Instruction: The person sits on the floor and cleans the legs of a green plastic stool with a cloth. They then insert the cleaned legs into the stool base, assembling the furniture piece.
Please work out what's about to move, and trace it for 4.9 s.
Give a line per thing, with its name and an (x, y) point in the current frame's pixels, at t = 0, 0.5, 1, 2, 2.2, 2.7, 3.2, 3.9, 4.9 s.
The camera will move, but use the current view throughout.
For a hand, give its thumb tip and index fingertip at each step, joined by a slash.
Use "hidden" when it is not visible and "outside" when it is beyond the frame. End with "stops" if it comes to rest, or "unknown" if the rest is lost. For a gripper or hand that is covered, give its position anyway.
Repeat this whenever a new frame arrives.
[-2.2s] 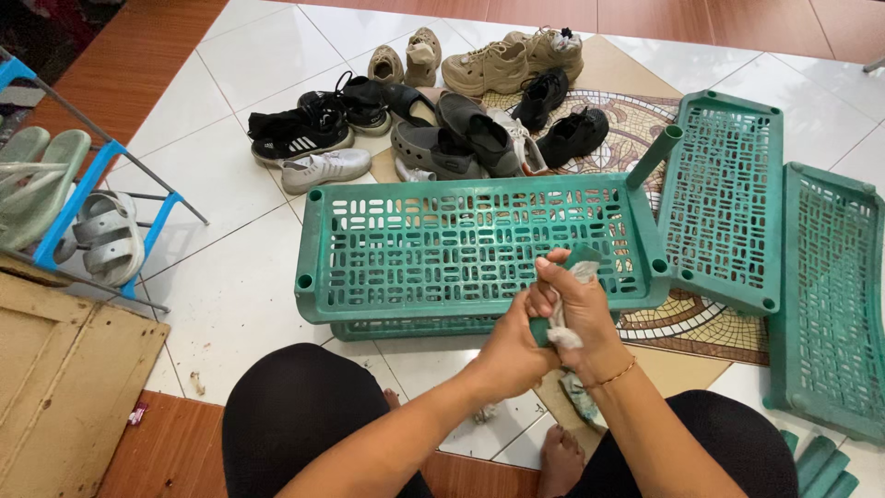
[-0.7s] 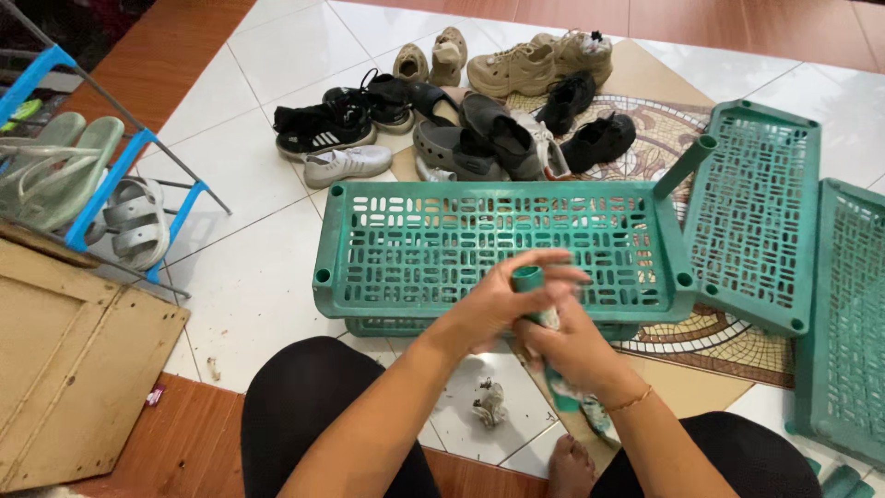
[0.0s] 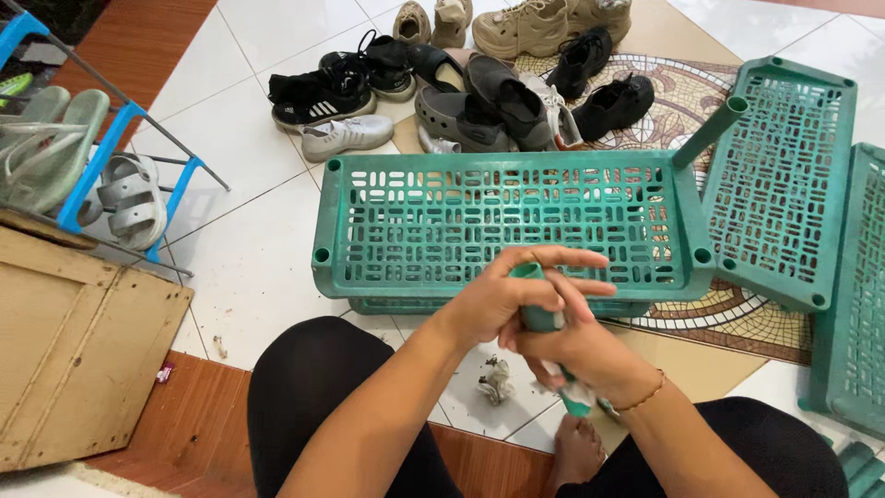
green plastic tube leg: (552, 333) (532, 303) (530, 319) (511, 289) (504, 283) (509, 292) (501, 291) (502, 307) (477, 267)
small white cloth: (564, 376) (606, 320) (543, 327) (526, 312) (571, 382) (626, 277) (512, 320) (601, 282) (547, 332)
left hand: (547, 304)/(601, 267) (518, 246)/(523, 214) (506, 245)/(526, 205) (490, 233)/(488, 205) (482, 232)/(490, 194) (487, 236)/(494, 200) (486, 237)/(486, 205) (495, 261)/(521, 199) (452, 212)/(457, 169)
right hand: (518, 341)/(520, 297) (535, 297)/(543, 288) (509, 351)/(506, 341) (499, 313)/(508, 295) (510, 349)/(485, 332) (700, 243)/(630, 230) (485, 320)/(505, 291) (601, 257)/(572, 267) (540, 304)/(534, 343)

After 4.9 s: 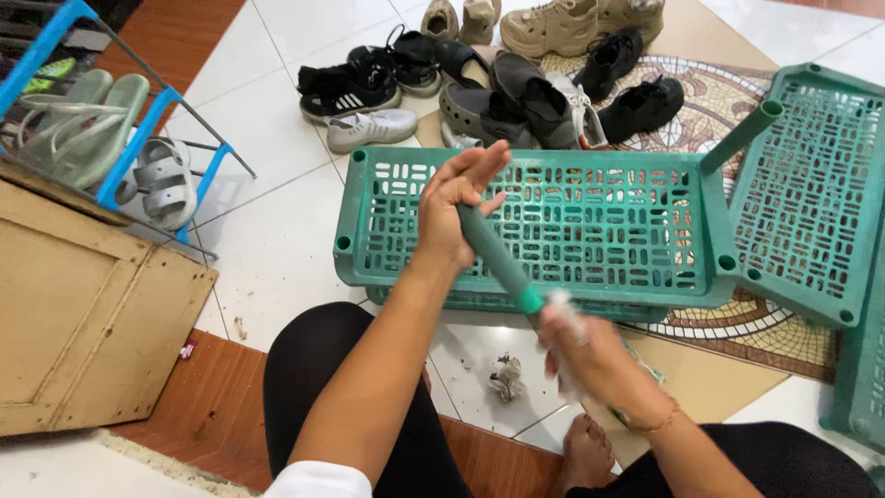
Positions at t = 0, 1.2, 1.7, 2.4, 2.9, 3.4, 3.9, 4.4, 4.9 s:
green plastic tube leg: (496, 257) (565, 273) (608, 289) (626, 325) (583, 340) (634, 348) (650, 362) (645, 370) (760, 321)
small white cloth: (564, 325) (677, 264) (623, 246) (548, 332) (604, 322) (713, 358) (685, 409) stops
left hand: (473, 200)/(479, 156) (536, 243)/(572, 265) (592, 308)/(575, 288) (556, 354)/(583, 313) (553, 345)/(573, 333) (583, 375)/(613, 338) (609, 380)/(628, 351) (624, 330)/(633, 356) (670, 213)/(646, 234)
right hand: (559, 297)/(550, 336) (692, 264)/(669, 216) (623, 240)/(627, 197) (559, 322)/(548, 287) (606, 319)/(609, 332) (707, 367)/(715, 353) (690, 418)/(725, 377) (651, 397)/(651, 349) (737, 329)/(749, 325)

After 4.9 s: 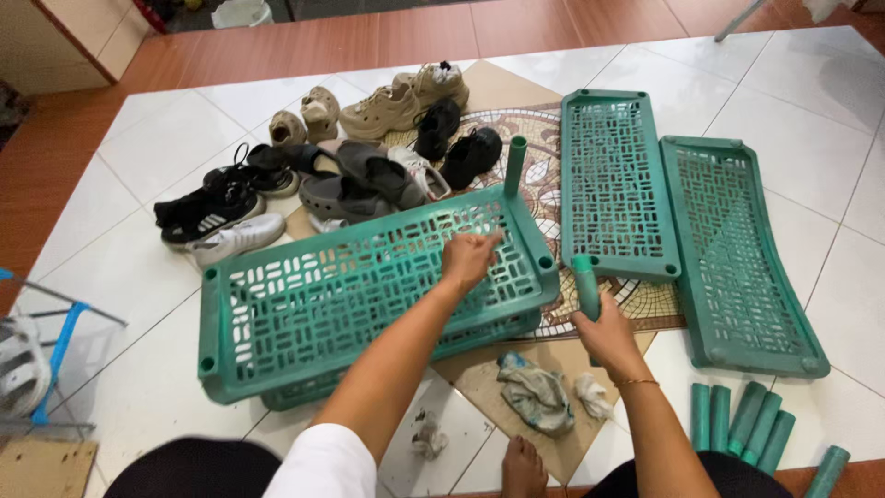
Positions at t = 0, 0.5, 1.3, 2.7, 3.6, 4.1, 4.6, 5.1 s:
green plastic tube leg: (589, 302) (578, 313) (567, 266) (531, 156) (650, 292) (659, 338) (665, 334) (644, 315)
green plastic rack with two joined shelves: (376, 293) (375, 288) (373, 286) outside (365, 417) outside hidden hidden
left hand: (499, 236)/(492, 258) (477, 204)/(460, 179) (446, 177)/(428, 153) (464, 299)/(430, 169) (469, 250)/(445, 165) (523, 291)/(489, 198) (531, 306)/(505, 220) (534, 308)/(508, 229)
right hand: (575, 314)/(585, 308) (566, 301)/(567, 304) (546, 256)/(549, 245) (499, 187)/(482, 149) (650, 345)/(633, 273) (657, 380)/(673, 305) (668, 371)/(672, 305) (661, 368)/(656, 306)

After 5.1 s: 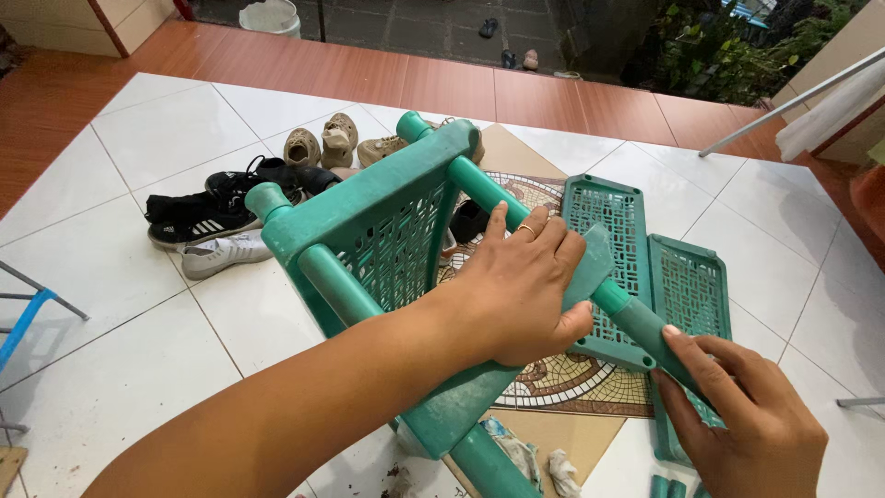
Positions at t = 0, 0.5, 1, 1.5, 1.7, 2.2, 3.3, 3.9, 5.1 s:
right hand: (664, 386)/(670, 331) (663, 374)/(668, 331) (676, 372)/(687, 337) (681, 384)/(688, 340) (678, 383)/(686, 336) (677, 370)/(683, 331) (674, 393)/(691, 343) (670, 374)/(713, 318) (642, 381)/(687, 318)

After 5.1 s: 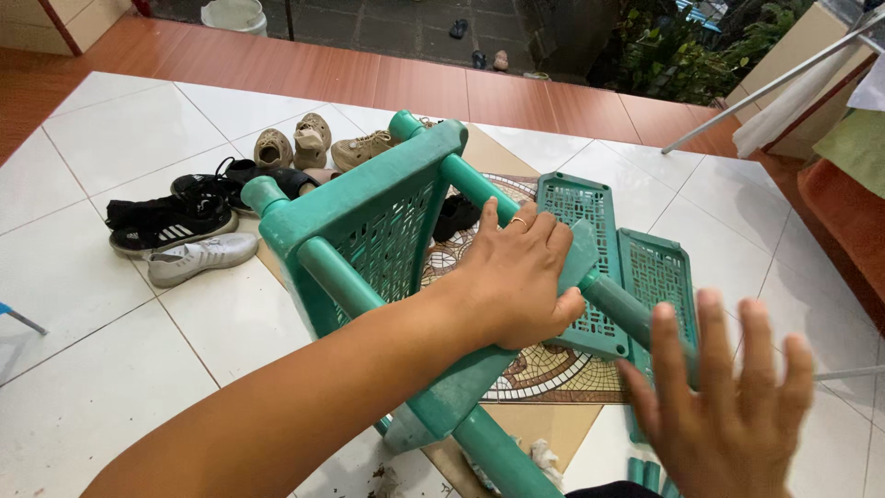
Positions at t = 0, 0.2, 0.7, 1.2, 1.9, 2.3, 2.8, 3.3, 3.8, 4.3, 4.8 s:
green plastic rack with two joined shelves: (426, 284) (427, 284) (427, 284) (428, 290) (424, 291) (424, 294) stops
right hand: (620, 368)/(661, 306) (657, 330)/(651, 287) (618, 337)/(641, 304) (633, 341)/(655, 292) (637, 341)/(651, 327) (604, 343)/(623, 339) (634, 328)/(637, 275) (605, 321)/(637, 309) (592, 315)/(613, 325) (633, 312)/(630, 266) (601, 309)/(631, 304)

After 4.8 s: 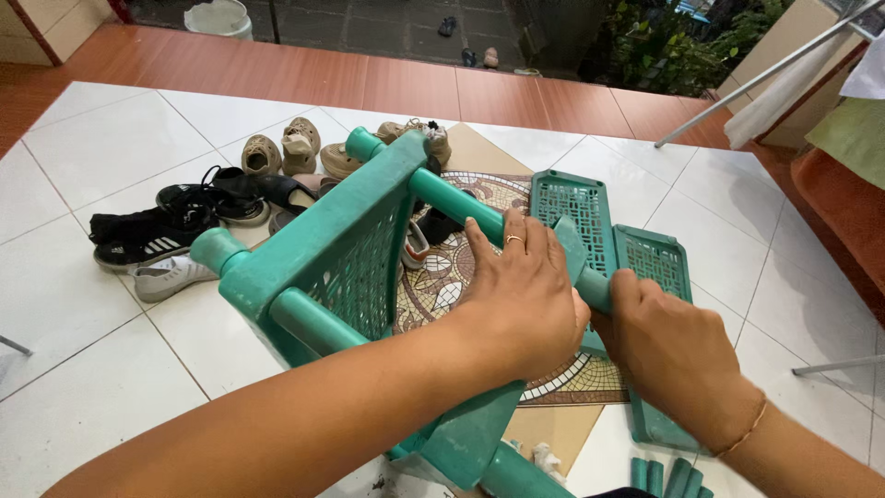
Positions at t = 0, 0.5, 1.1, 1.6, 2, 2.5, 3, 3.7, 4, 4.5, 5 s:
green plastic tube leg: (643, 324) (647, 322) (643, 320) (648, 340) (638, 329) (639, 252) (580, 284) (527, 311) (523, 303) (525, 292) (525, 292)
green plastic rack with two joined shelves: (411, 313) (414, 310) (420, 318) (416, 343) (403, 334) (413, 314) (365, 313) (343, 330) (339, 325) (350, 315) (350, 315)
left hand: (573, 301)/(540, 231) (573, 307)/(541, 235) (565, 283)/(539, 229) (542, 310)/(558, 255) (432, 454)/(380, 394) (382, 295)/(361, 255) (434, 197)/(426, 201) (437, 247)/(432, 253) (433, 245)/(426, 242) (500, 326)/(502, 303) (493, 351)/(512, 356)
right hand: (599, 314)/(630, 308) (588, 294)/(608, 325) (664, 191)/(650, 228) (558, 287)/(556, 219) (532, 269)/(525, 223) (561, 225)/(548, 215) (529, 312)/(519, 309) (488, 356)/(473, 360) (481, 350)/(473, 372) (501, 331)/(474, 316) (512, 354)/(509, 312)

